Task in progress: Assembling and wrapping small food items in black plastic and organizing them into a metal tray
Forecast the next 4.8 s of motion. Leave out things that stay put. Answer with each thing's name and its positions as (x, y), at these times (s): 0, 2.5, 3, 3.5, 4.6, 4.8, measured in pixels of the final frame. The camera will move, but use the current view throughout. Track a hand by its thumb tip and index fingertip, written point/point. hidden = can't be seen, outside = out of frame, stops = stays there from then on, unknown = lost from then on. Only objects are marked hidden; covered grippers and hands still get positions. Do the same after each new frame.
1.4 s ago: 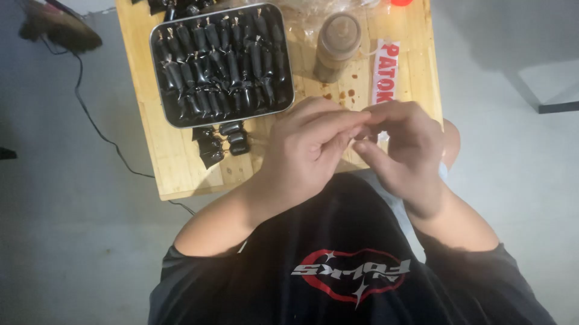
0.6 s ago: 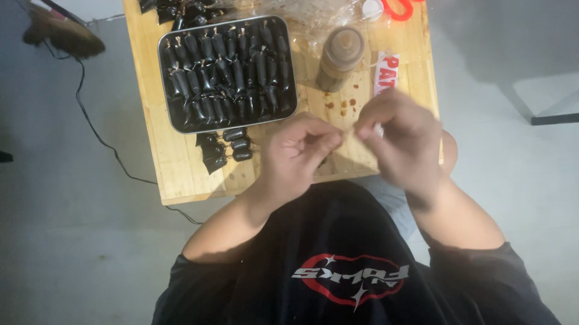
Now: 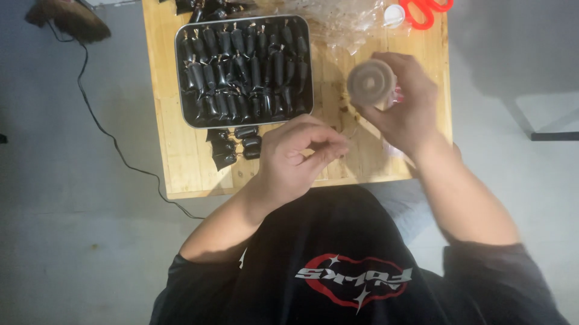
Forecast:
squeeze bottle of dark sauce: (371, 85) hidden hidden (483, 64) (374, 96) (391, 80)
small plastic sauce pouch: (345, 152) (398, 92) (403, 92) (412, 91) (402, 75) (410, 86)
left hand: (349, 149)/(345, 141) (403, 94)/(418, 93) (407, 98)/(397, 119) (408, 93)/(413, 105) (383, 74)/(404, 60) (396, 92)/(406, 64)

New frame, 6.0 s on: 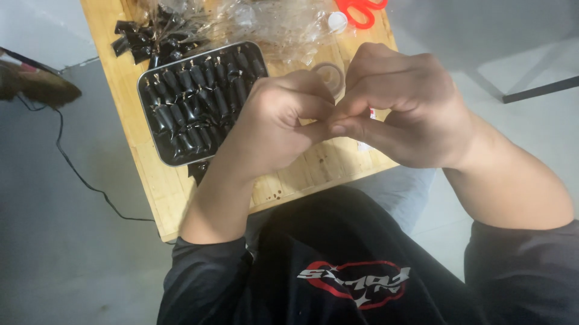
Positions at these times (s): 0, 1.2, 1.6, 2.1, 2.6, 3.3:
small plastic sauce pouch: (331, 123) (339, 97) (346, 120) (343, 130) (340, 115) (364, 102)
left hand: (350, 121)/(340, 127) (339, 81)/(330, 85) (348, 96)/(334, 98) (359, 105)/(336, 112) (350, 97)/(330, 103) (366, 110)/(348, 120)
right hand: (326, 124)/(343, 127) (340, 124)/(346, 84) (362, 103)/(343, 158) (349, 100)/(327, 153) (344, 121)/(334, 110) (367, 91)/(376, 102)

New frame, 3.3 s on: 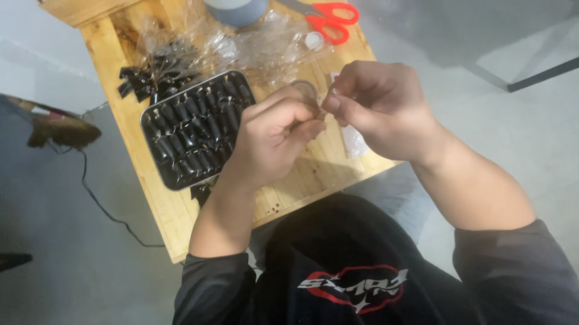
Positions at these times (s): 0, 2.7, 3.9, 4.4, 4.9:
small plastic sauce pouch: (324, 112) (306, 207) (278, 151) (280, 180) (282, 193)
left hand: (323, 119)/(311, 130) (272, 197)/(270, 191) (274, 148)/(272, 146) (274, 162)/(273, 162) (282, 177)/(278, 176)
right hand: (327, 101)/(337, 110) (349, 195)/(319, 181) (277, 154)/(283, 155) (285, 163)/(290, 167) (276, 175)/(284, 170)

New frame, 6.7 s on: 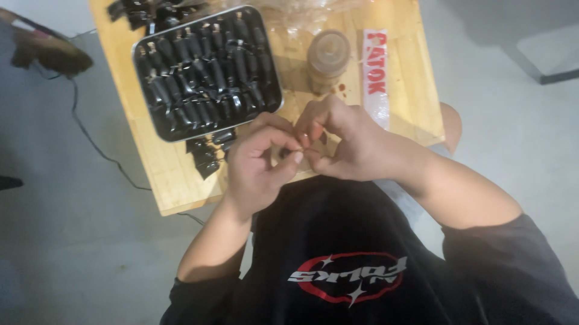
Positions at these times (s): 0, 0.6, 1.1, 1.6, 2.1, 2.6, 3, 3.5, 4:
small plastic sauce pouch: (297, 153) (308, 150) (307, 153) (291, 164) (303, 165) (309, 166) (307, 161) (314, 170) (312, 178)
left hand: (304, 151)/(299, 149) (308, 148)/(304, 146) (305, 144)/(303, 147) (288, 150)/(287, 150) (302, 158)/(302, 160) (308, 164)/(307, 166) (311, 155)/(306, 162) (313, 160)/(316, 167) (323, 160)/(323, 172)
right hand: (300, 149)/(311, 135) (304, 147)/(317, 131) (306, 148)/(315, 137) (304, 161)/(308, 158) (307, 162)/(308, 148) (310, 153)/(313, 154) (311, 153)/(307, 151) (314, 149)/(319, 156) (326, 144)/(329, 149)

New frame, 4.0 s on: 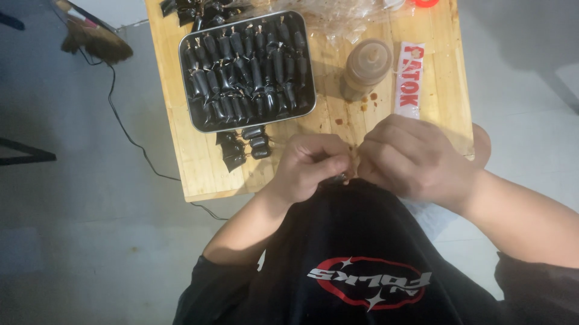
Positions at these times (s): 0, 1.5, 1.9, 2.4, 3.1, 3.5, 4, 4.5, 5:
small plastic sauce pouch: (340, 177) (331, 161) (265, 169) (253, 168) (251, 161) stops
left hand: (353, 161)/(352, 173) (326, 181)/(337, 149) (257, 175)/(259, 171) (239, 176)/(234, 167) (244, 172)/(236, 157) (169, 151)/(181, 134) (174, 140)/(186, 126) (173, 137)/(188, 127) (171, 135)/(186, 127)
right hand: (359, 145)/(361, 151) (355, 129)/(373, 145) (292, 166)/(305, 167) (275, 173)/(282, 169) (295, 172)/(296, 169) outside unknown

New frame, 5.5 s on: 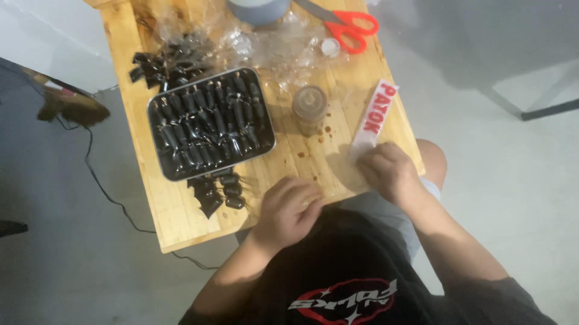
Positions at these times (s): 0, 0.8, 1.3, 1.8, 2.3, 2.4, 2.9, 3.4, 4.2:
small plastic sauce pouch: hidden hidden hidden hidden (318, 220) (315, 212) (309, 185) (301, 171) (306, 173)
PATOK plastic bag packet: (374, 121) (349, 109) (346, 102) stops
left hand: (325, 197)/(323, 193) (294, 188)/(294, 178) (156, 51)/(146, 42) unknown
right hand: (360, 167)/(362, 163) (356, 145)/(358, 139) (363, 128)/(363, 122) (403, 133)/(401, 133) (327, 229)/(317, 215) (334, 219)/(322, 208) (337, 171)/(321, 164) (342, 158)/(324, 153) (313, 178)/(309, 181)

